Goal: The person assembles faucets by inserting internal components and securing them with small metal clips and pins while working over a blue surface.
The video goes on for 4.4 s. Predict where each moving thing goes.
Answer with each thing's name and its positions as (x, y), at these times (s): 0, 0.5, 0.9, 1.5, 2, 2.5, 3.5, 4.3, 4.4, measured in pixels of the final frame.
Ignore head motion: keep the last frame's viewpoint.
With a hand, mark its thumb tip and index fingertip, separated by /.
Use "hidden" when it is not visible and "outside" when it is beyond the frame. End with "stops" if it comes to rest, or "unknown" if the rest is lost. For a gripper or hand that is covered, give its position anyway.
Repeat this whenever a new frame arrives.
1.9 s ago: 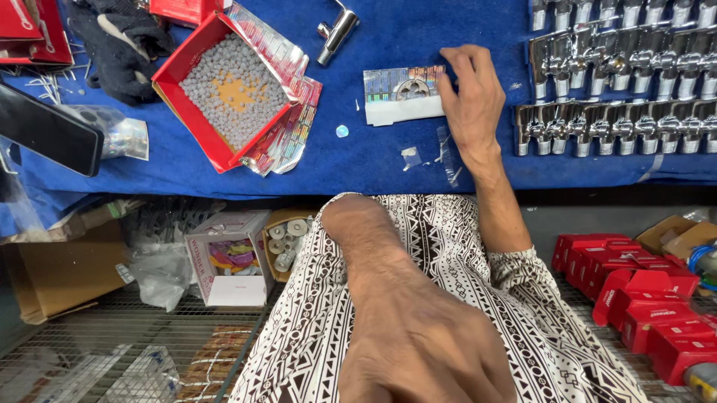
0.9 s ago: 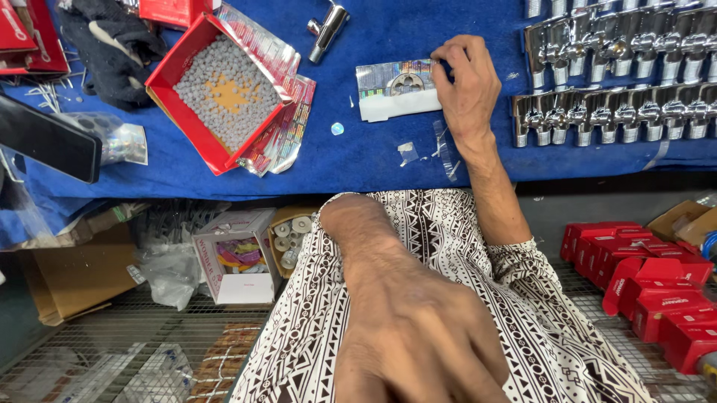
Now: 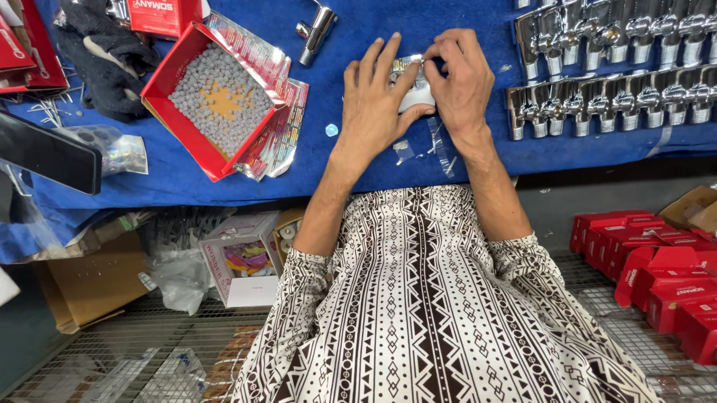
chrome angle faucet: (317, 35) (323, 32) (348, 72) (418, 115) (427, 121) (421, 111) (399, 96) stops
small holographic sticker: hidden (477, 87) (467, 52) (441, 42) (443, 47) (449, 46) (403, 110) stops
left hand: (432, 110)/(416, 63) (321, 62)/(301, 44) (344, 102)/(364, 98) (405, 144)/(429, 139) (424, 154)/(436, 141) (417, 150)/(425, 136) (400, 131)/(406, 116) stops
right hand: (429, 61)/(433, 55) (495, 98)/(493, 85) (472, 101)/(483, 58) (442, 87)/(462, 45) (447, 80)/(466, 49) (456, 87)/(469, 51) (446, 117)/(419, 106) (426, 131)/(415, 105) (424, 130)/(415, 101)

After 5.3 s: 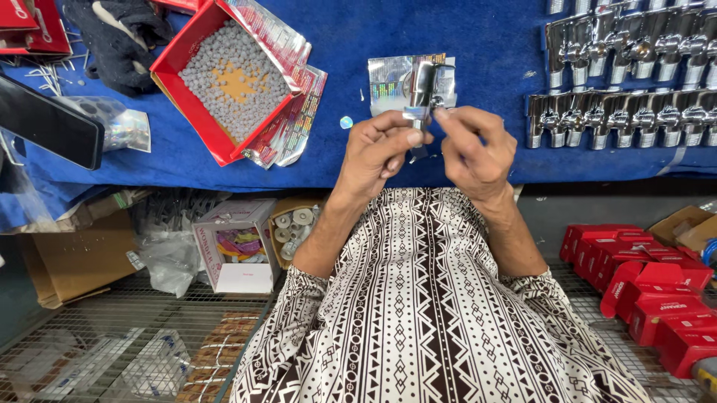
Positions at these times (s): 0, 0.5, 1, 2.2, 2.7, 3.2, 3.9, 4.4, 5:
chrome angle faucet: (422, 93) (429, 102) (459, 122) (533, 65) (541, 57) stops
chrome angle faucet: hidden hidden hidden hidden hidden hidden (466, 148) (458, 133) (483, 100)
small holographic sticker: (414, 113) (423, 119) (457, 138) hidden hidden hidden hidden hidden hidden
left hand: (414, 136)/(422, 124) (424, 144)/(421, 122) (454, 156)/(464, 141) (392, 68)/(398, 66) unknown
right hand: (448, 126)/(436, 114) (458, 125)/(457, 103) (474, 129)/(486, 107) (540, 83)/(553, 64) (476, 140)/(476, 132) (472, 134)/(491, 105) (475, 136)/(462, 129) (444, 148)/(451, 117) (466, 114)/(477, 90)

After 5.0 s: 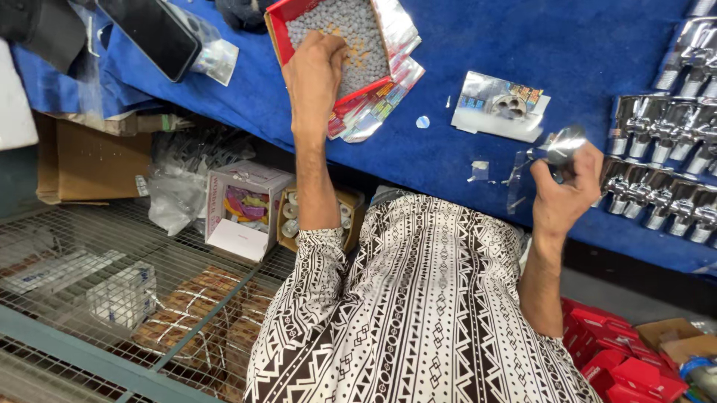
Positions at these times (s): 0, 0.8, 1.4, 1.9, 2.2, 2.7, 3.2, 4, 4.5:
chrome angle faucet: (562, 152) (544, 165) (552, 157) (545, 168) (539, 168) (551, 185) (485, 96) (541, 69) (533, 98)
left hand: (339, 47)/(339, 43) (500, 133)/(516, 123) (531, 167)/(550, 157) (526, 178)/(546, 145) (521, 178)/(539, 150) (509, 188)/(528, 167) (472, 118)/(485, 121) (526, 90)/(525, 93) (523, 136)/(512, 123)
right hand: (539, 159)/(561, 141) (533, 171)/(556, 149) (518, 171)/(550, 153) (517, 182)/(556, 158) (513, 185)/(551, 158) (517, 203)/(555, 177) (571, 123)/(585, 99) (547, 107)/(555, 107) (580, 134)/(599, 106)

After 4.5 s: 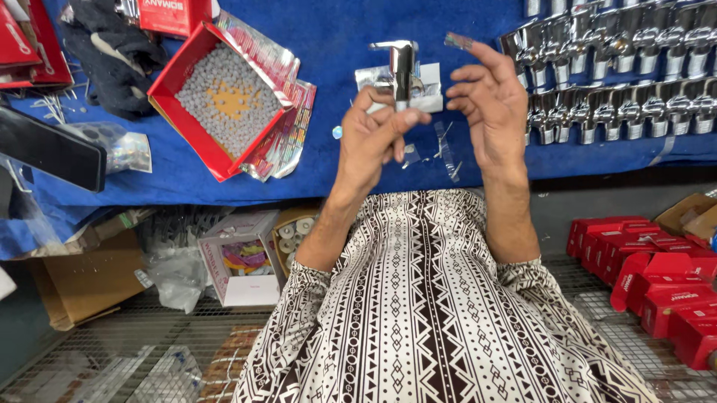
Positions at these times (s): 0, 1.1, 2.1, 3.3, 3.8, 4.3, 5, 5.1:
chrome angle faucet: (402, 74) (426, 119) (431, 107) (424, 92) (420, 94) (426, 98) (433, 104) (432, 109)
small holographic sticker: (457, 41) (448, 43) (477, 42) (420, 110) (417, 112) (420, 117) (421, 124) (419, 130)
left hand: (410, 113)/(398, 104) (414, 144)/(446, 142) (423, 139)/(438, 128) (421, 129)/(426, 113) (418, 131)/(424, 116) (422, 138)/(424, 121) (424, 148)/(426, 134) (422, 154)/(424, 140)
right hand: (467, 84)/(473, 50) (451, 92)/(465, 51) (471, 89)/(488, 54) (438, 139)/(438, 109) (451, 134)/(453, 103) (441, 141)/(441, 114) (425, 143)/(425, 123) (423, 148)/(423, 129)

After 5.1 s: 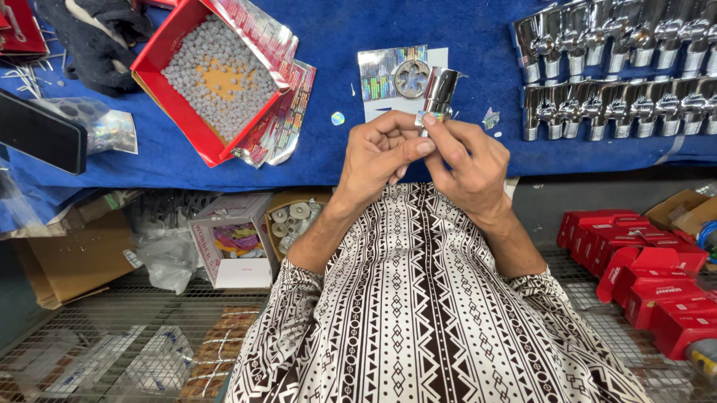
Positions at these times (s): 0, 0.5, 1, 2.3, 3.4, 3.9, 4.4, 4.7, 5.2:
chrome angle faucet: (438, 96) (444, 167) (436, 156) (445, 118) hidden outside stops
chrome angle faucet: hidden hidden hidden hidden hidden hidden hidden (437, 128) (444, 144)
small holographic sticker: (423, 119) (431, 189) (425, 175) hidden hidden hidden hidden hidden hidden
left hand: (426, 144)/(428, 129) (419, 218)/(426, 194) (419, 206)/(422, 182) (432, 142)/(449, 147) outside unknown
right hand: (427, 138)/(429, 119) (417, 208)/(433, 186) (416, 193)/(429, 171) (455, 133)/(464, 109) outside (453, 106)/(449, 101) (462, 112)/(461, 103) (448, 134)/(467, 87) (458, 138)/(449, 126)

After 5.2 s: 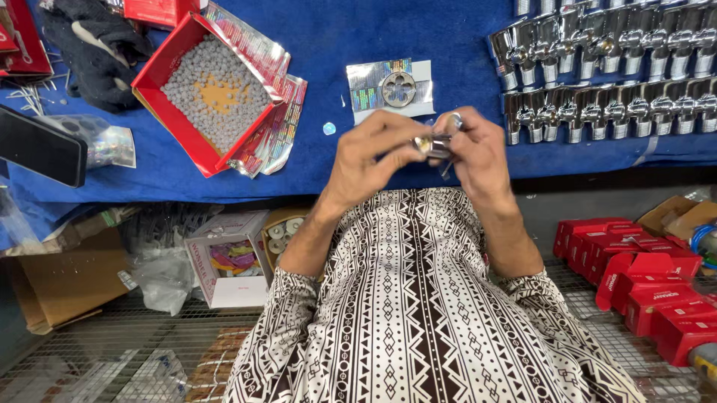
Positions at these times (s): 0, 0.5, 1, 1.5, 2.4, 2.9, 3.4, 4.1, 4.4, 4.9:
chrome angle faucet: (437, 146) (437, 146) (437, 137) (430, 130) (365, 35) (374, 31) (371, 35) (393, 97) (409, 115) (408, 113)
small holographic sticker: hidden hidden hidden hidden hidden hidden hidden (425, 33) (408, 49) (406, 63)
left hand: (417, 153)/(422, 130) (404, 149)/(409, 124) (406, 137)/(409, 118) (403, 134)/(410, 104) (368, 71)/(382, 68) (377, 61)/(389, 63) (375, 63)/(384, 65) (395, 137)/(405, 117) (404, 155)/(427, 146) (409, 155)/(421, 141)
right hand: (450, 140)/(441, 129) (478, 135)/(460, 138) (475, 119)/(453, 129) (449, 144)/(454, 147) (409, 57)/(405, 37) (406, 66)/(411, 57) (406, 71)/(411, 65) (451, 77)/(446, 42) (426, 101)/(428, 54) (423, 100)/(428, 65)

